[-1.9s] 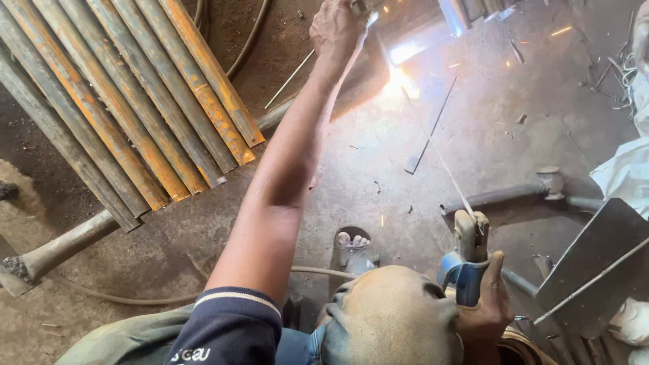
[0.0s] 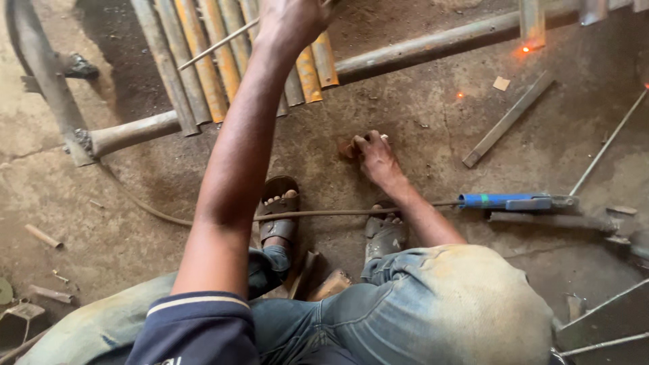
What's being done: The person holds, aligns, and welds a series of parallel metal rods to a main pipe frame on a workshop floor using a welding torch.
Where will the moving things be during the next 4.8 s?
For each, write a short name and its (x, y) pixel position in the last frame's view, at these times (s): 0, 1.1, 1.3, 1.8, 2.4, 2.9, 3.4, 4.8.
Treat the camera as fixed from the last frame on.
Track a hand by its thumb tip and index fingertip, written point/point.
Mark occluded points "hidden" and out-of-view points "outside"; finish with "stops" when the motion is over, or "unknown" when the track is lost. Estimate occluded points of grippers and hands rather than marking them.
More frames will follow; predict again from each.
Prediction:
blue welding electrode holder: (512, 202) (512, 202) (512, 202) (512, 202) (512, 202) (512, 202) (512, 202) (498, 259)
thin metal rod: (238, 32) (388, 31) (410, 33) (431, 27) (384, 114) (404, 118) (408, 111) (411, 112)
rusty steel pipe: (322, 56) (412, 7) (443, 5) (458, 6) (446, 9) stops
small round metal cap: (355, 147) (428, 141) (449, 122) (469, 66) (466, 66) (463, 65) hidden hidden
left hand: (326, 16)/(323, 2) (416, 41)/(416, 13) (447, 43)/(448, 22) (461, 37)/(462, 9) (391, 108)/(389, 104) (406, 117)/(404, 120) stops
right hand: (363, 152)/(354, 137) (426, 133)/(427, 126) (432, 114)/(444, 103) (454, 56)/(470, 51) (453, 54)/(466, 54) (451, 53)/(464, 55) (513, 152)/(547, 157) (471, 268)/(544, 248)

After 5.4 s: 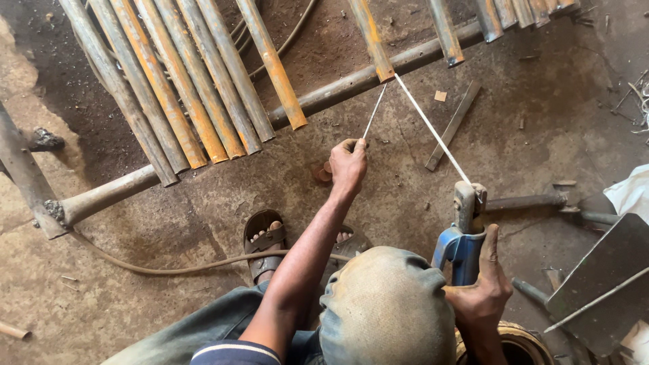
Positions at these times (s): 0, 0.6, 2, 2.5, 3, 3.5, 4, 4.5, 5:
blue welding electrode holder: (464, 243) (465, 244) (479, 247) (502, 247) (484, 238) (479, 232) (477, 234) (513, 235) (491, 199)
thin metal rod: (366, 132) (368, 132) (373, 135) (333, 55) (339, 45) (338, 48) (327, 58) (333, 52) (367, 46)
rusty steel pipe: (372, 41) (372, 41) (372, 41) (370, 30) (398, 37) (397, 39) (397, 35) (397, 30) (422, 34)
left hand: (363, 138)/(365, 144) (364, 138)/(366, 144) (370, 140)/(367, 144) (361, 24)/(362, 20) (395, 16)/(388, 3) (393, 15)/(385, 4) (394, 6)/outside (397, 14)/(388, 3) (404, 26)/(407, 8)
right hand: (434, 273)/(500, 228) (428, 273)/(501, 228) (443, 261)/(518, 230) (469, 269)/(541, 242) (458, 256)/(502, 236) (441, 257)/(503, 226) (452, 266)/(512, 227) (470, 250)/(530, 226) (514, 182)/(511, 182)

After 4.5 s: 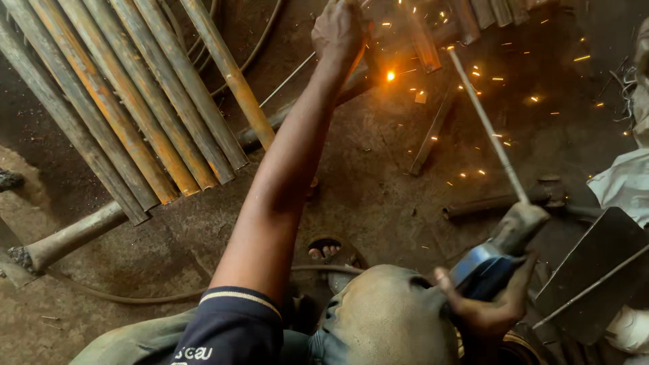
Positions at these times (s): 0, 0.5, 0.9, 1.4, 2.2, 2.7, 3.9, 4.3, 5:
blue welding electrode holder: (495, 259) (474, 206) (456, 200) stops
thin metal rod: (302, 65) (337, 58) (214, 107) (252, 100) (311, 93) (278, 124) (322, 181) (297, 182) (299, 189)
rusty steel pipe: (365, 43) (390, 49) (356, 40) stops
rusty steel pipe with orange end: (230, 71) (230, 71) (230, 71) (207, 32) outside (300, 31) (305, 62) stops
small round metal cap: hidden hidden (305, 185) (318, 185) (358, 187) (364, 151) (342, 184) (358, 136) (354, 120)
left hand: (365, 22)/(355, 11) (373, 35)/(375, 16) (261, 59)/(251, 50) (257, 86)/(258, 77) (335, 83)/(332, 67) (325, 87)/(320, 66) (332, 180)/(329, 174) (302, 175)/(301, 169) (312, 171)/(311, 169)
right hand: (453, 274)/(512, 249) (496, 188)/(494, 186) (325, 196)/(323, 175) (313, 182)/(314, 180) (360, 177)/(360, 173) (349, 149)/(355, 135) (336, 185)/(339, 171) (341, 128)/(356, 118) (337, 114)/(352, 108)

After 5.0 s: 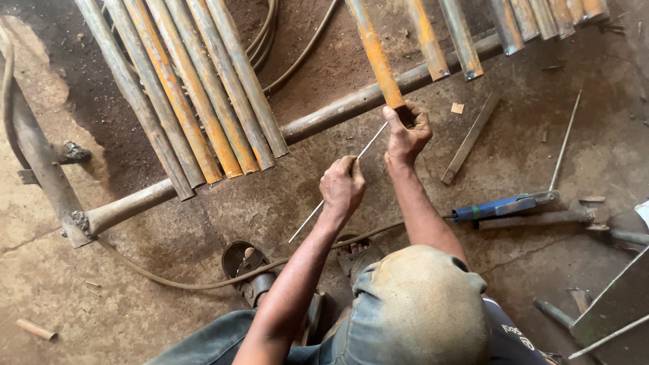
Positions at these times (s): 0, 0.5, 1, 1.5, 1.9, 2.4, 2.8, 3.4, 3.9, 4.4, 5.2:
blue welding electrode holder: (502, 206) (502, 206) (493, 202) (549, 267) (476, 274) (465, 275) (464, 273) (465, 273) (464, 270) (464, 270) (488, 279)
thin metal rod: (343, 177) (363, 157) (367, 153) (372, 152) (372, 154) (373, 153) (374, 154) (373, 154) (372, 157) (371, 161) (381, 147)
left hand: (357, 161)/(356, 159) (361, 162)/(359, 162) (362, 161)/(360, 161) (366, 160)/(364, 160) (368, 160)/(366, 161) (368, 161)/(367, 162) (369, 161)/(367, 163) (368, 162)/(367, 164) (368, 163)/(368, 175) (371, 162)/(373, 174) (378, 154)/(372, 159)
right hand: (388, 106)/(403, 102) (392, 113)/(418, 100) (504, 184)/(499, 188) (591, 274)/(563, 237) (434, 286)/(512, 259) (442, 287)/(503, 265) (426, 292)/(504, 264) (431, 289)/(503, 264) (445, 282)/(502, 258) (428, 294)/(502, 261) (440, 289)/(529, 271)

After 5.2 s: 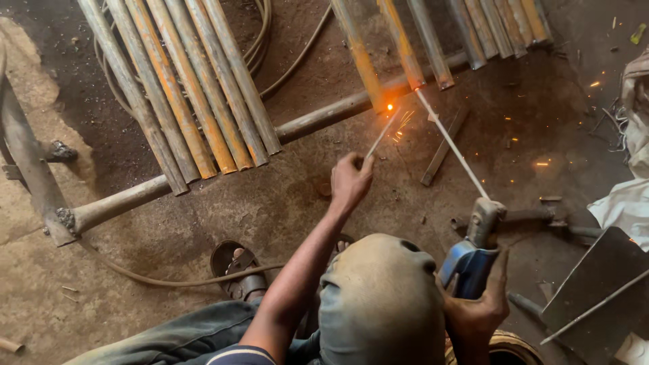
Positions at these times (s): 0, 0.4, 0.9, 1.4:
blue welding electrode holder: (473, 255) (490, 260) (474, 256) (470, 258)
thin metal rod: (371, 150) (348, 81) (354, 75) (356, 77)
rusty steel pipe with orange end: (359, 55) (363, 55) (387, 58) (389, 59)
left hand: (369, 156)/(363, 161) (362, 76)/(361, 69) (385, 64)/(378, 50) (387, 69)/(377, 52)
right hand: (431, 271)/(506, 248) (445, 277)/(521, 256) (443, 273)/(503, 251) (456, 271)/(502, 248)

